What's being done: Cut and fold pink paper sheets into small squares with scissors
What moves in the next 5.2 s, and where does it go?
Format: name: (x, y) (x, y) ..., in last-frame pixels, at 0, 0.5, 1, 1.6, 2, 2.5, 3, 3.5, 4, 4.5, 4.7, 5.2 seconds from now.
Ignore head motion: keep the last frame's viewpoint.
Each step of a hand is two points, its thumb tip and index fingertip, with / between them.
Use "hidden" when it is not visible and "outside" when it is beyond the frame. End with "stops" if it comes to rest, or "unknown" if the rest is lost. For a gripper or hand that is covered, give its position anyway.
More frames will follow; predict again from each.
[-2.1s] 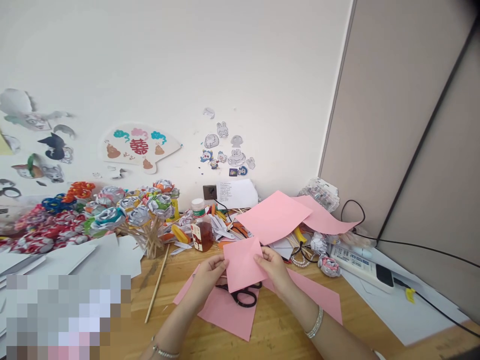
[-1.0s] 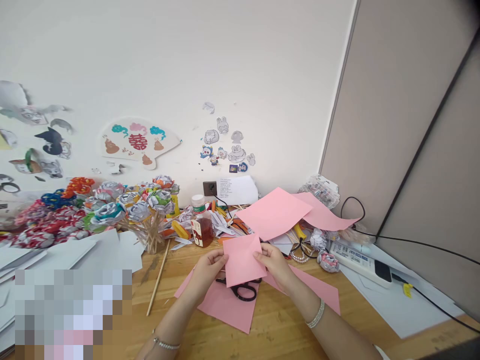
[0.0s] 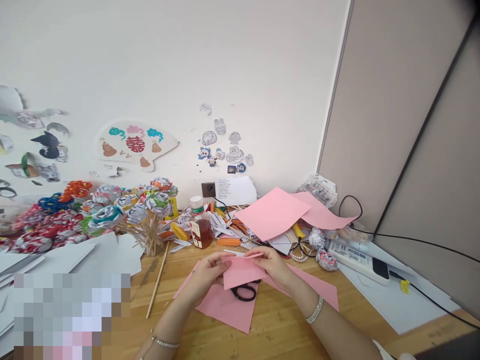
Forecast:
small pink paper piece: (243, 270) (245, 273) (243, 294) (238, 270) (237, 282) (235, 278) (235, 278) (240, 276) (243, 268) (242, 263) (244, 262) (245, 259)
left hand: (232, 262)/(236, 257) (234, 275)/(241, 264) (251, 291)/(256, 294) (247, 265)/(246, 270) (248, 266)/(250, 278) (248, 265)/(246, 271) (249, 266)/(248, 273) (253, 278)/(252, 276) (251, 281)/(253, 280) (252, 275)/(248, 269) (246, 266)/(250, 268) (246, 266)/(243, 273)
right hand: (250, 259)/(246, 257) (255, 263)/(248, 262) (250, 276)/(238, 270) (250, 252)/(254, 255) (248, 259)/(251, 264) (247, 258)/(247, 253) (247, 259)/(246, 251) (248, 256)/(251, 263) (252, 251)/(254, 258) (243, 267)/(247, 269) (245, 263)/(250, 265) (247, 260)/(253, 263)

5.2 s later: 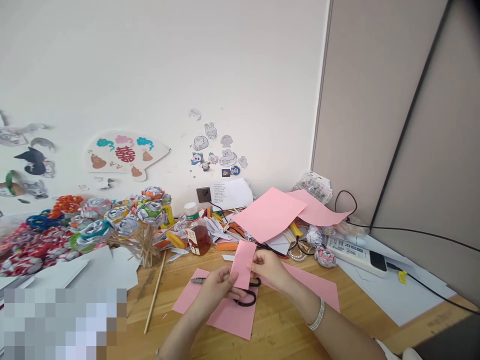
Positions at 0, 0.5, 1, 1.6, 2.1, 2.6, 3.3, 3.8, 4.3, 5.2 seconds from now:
small pink paper piece: (243, 264) (239, 264) (237, 277) (235, 285) (233, 290) (233, 281) (237, 265) (236, 258) (226, 258) (228, 264)
left hand: (243, 271)/(241, 278) (241, 272)/(241, 276) (239, 277)/(245, 292) (234, 269)/(233, 284) (229, 261)/(224, 278) (233, 263)/(227, 275) (237, 268)/(225, 275) (237, 268)/(233, 261) (239, 266)/(236, 258) (230, 268)/(238, 262)
right hand: (244, 264)/(251, 267) (239, 284)/(239, 279) (243, 299)/(240, 296) (242, 311)/(240, 305) (242, 316)/(239, 309) (242, 302)/(239, 298) (242, 281)/(238, 277) (244, 275)/(239, 273) (233, 286)/(227, 271) (236, 276)/(232, 268)

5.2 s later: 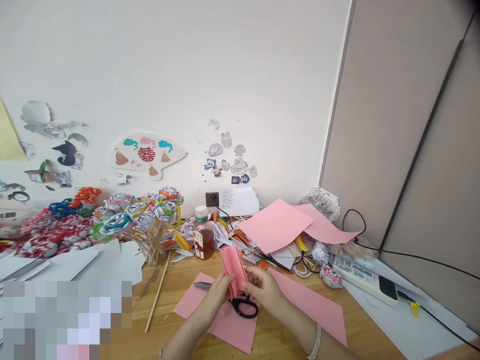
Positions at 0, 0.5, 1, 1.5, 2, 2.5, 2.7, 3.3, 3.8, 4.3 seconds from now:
small pink paper piece: (234, 270) (238, 270) (241, 272) (244, 268) (241, 280) (217, 258) (210, 252) (203, 210) (220, 217) (239, 226)
black-handled scissors: (237, 302) (237, 302) (237, 302) (237, 302) (237, 302) (227, 295) (226, 295) (235, 268) (247, 267) (256, 251)
left hand: (236, 274)/(243, 269) (232, 274)/(238, 277) (238, 278)/(238, 279) (236, 274)/(233, 288) (232, 272)/(228, 289) (208, 259)/(206, 274) (200, 255)/(198, 272) (193, 215)/(189, 232) (209, 220)/(205, 239) (228, 227)/(221, 243)
right hand: (241, 284)/(237, 275) (249, 273)/(251, 286) (249, 278)/(252, 285) (252, 276)/(256, 289) (252, 289)/(252, 294) (244, 306)/(242, 292) (241, 311)/(237, 296) (244, 302)/(241, 270) (246, 273)/(235, 273) (254, 280)/(237, 272)

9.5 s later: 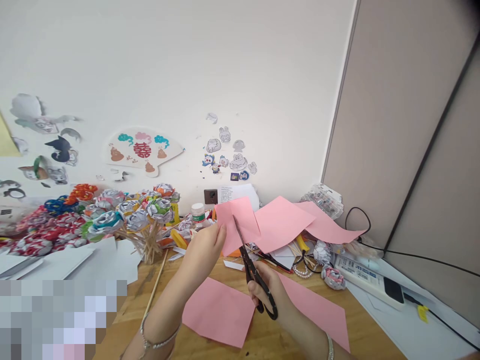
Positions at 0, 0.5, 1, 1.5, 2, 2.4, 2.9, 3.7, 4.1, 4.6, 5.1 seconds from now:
small pink paper piece: (237, 225) (237, 225) (235, 225) (238, 225) (240, 226) (241, 228) (240, 230) (247, 236) stops
black-handled scissors: (247, 258) (247, 258) (249, 260) (251, 259) (251, 260) (253, 260) (254, 260) (258, 261) stops
left hand: (227, 225)/(221, 241) (227, 225)/(219, 240) (227, 223)/(219, 240) (229, 225)/(222, 242) (232, 226)/(224, 241) (235, 227)/(229, 242) (234, 227)/(228, 244) (246, 233)/(239, 249) stops
right hand: (246, 282)/(245, 274) (245, 282)/(245, 274) (245, 282)/(246, 275) (249, 277)/(249, 274) (247, 278)/(249, 273) (250, 274)/(248, 271) (254, 274)/(251, 274) (257, 269)/(252, 273) stops

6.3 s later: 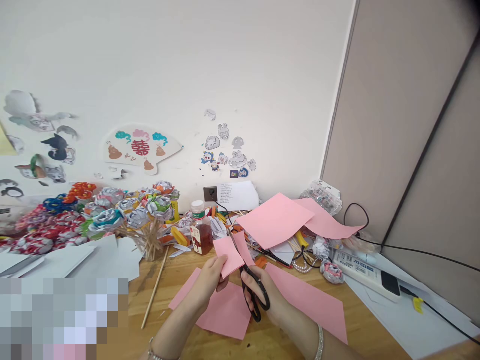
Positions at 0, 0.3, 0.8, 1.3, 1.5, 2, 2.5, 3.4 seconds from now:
small pink paper piece: (229, 256) (229, 262) (230, 265) (231, 265) (231, 265) (220, 258) (175, 246) (208, 261)
black-handled scissors: (245, 272) (244, 265) (245, 264) (246, 264) (246, 265) (248, 261) (220, 294) (210, 320)
left hand: (231, 254)/(226, 272) (230, 258)/(224, 279) (231, 261)/(225, 283) (234, 262)/(227, 286) (234, 262)/(229, 287) (220, 254)/(221, 268) (182, 243)/(182, 239) (214, 257)/(218, 258)
right hand: (242, 270)/(244, 281) (243, 273)/(241, 282) (244, 272)/(242, 283) (245, 270)/(240, 285) (244, 270)/(241, 282) (244, 270)/(245, 272) (239, 316)/(233, 306) (255, 272)/(242, 266)

